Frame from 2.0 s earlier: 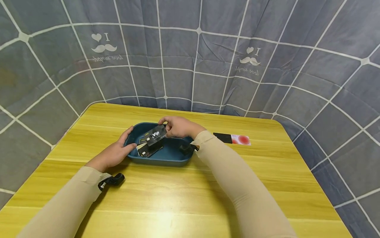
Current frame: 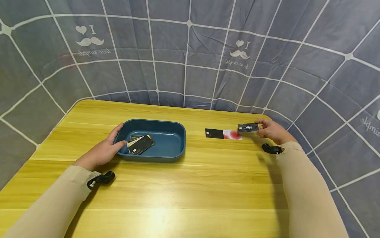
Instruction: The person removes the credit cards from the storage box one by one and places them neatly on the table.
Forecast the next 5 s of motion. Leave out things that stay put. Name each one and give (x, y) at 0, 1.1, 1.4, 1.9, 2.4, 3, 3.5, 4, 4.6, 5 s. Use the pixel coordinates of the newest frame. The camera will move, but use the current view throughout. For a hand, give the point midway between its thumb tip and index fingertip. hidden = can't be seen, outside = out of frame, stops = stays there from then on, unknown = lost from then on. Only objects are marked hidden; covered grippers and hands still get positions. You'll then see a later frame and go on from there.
right hand: (254, 127) (255, 135) (255, 135) (255, 135) (255, 135) (254, 135) (253, 135) (253, 133) (250, 120) (234, 109)

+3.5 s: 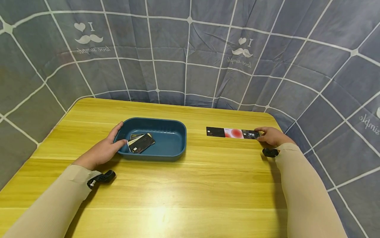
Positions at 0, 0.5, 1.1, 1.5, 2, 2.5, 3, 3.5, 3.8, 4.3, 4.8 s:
right hand: (255, 135) (255, 134) (252, 121) (235, 109) (188, 104) (143, 121) (140, 132) (143, 139) stops

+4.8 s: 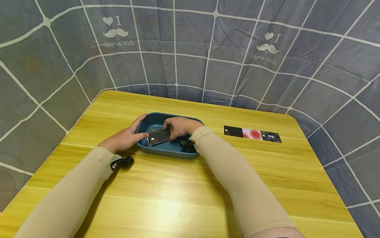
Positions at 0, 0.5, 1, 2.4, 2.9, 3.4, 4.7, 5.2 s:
plain black chip card: (160, 137) (159, 136) (159, 135) (193, 128) (224, 135) (236, 145) (237, 140) (237, 140)
right hand: (165, 135) (165, 134) (164, 131) (199, 122) (231, 132) (242, 143) stops

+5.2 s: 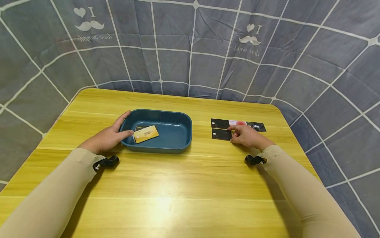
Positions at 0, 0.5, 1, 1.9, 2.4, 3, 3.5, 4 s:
right hand: (228, 137) (226, 137) (226, 137) (226, 122) (210, 110) (174, 106) (153, 110) (148, 128)

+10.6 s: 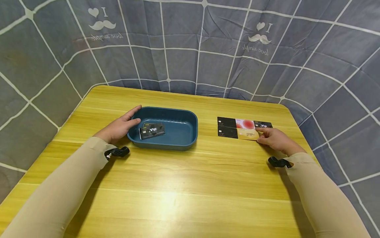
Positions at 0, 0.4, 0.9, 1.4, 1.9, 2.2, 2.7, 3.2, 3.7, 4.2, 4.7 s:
right hand: (254, 135) (253, 135) (253, 135) (253, 135) (253, 137) (254, 138) (254, 138) (253, 138) (252, 137) (252, 137) (235, 114)

